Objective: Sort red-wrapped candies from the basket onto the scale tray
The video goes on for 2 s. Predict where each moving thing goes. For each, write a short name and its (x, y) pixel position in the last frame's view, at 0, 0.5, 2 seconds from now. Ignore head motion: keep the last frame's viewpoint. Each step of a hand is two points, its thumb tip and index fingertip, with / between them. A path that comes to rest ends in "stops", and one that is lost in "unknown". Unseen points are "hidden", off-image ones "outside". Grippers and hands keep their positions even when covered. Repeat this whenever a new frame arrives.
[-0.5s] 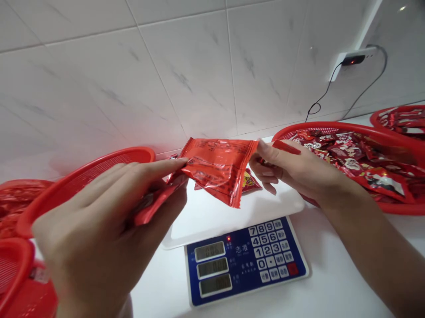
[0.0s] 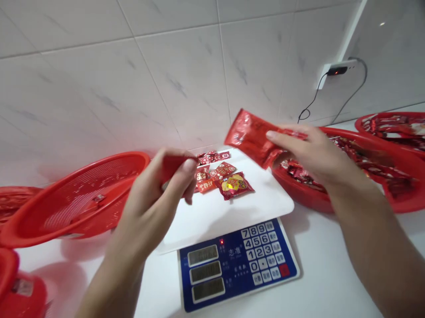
bunch of red and yellow candy packets: (230, 183) (230, 183) (219, 196)
left hand: (201, 157)/(203, 166) (300, 155)/(281, 140) (226, 210)/(222, 186)
right hand: (262, 133)/(259, 141) (336, 130)/(353, 128) (261, 163)/(260, 157)

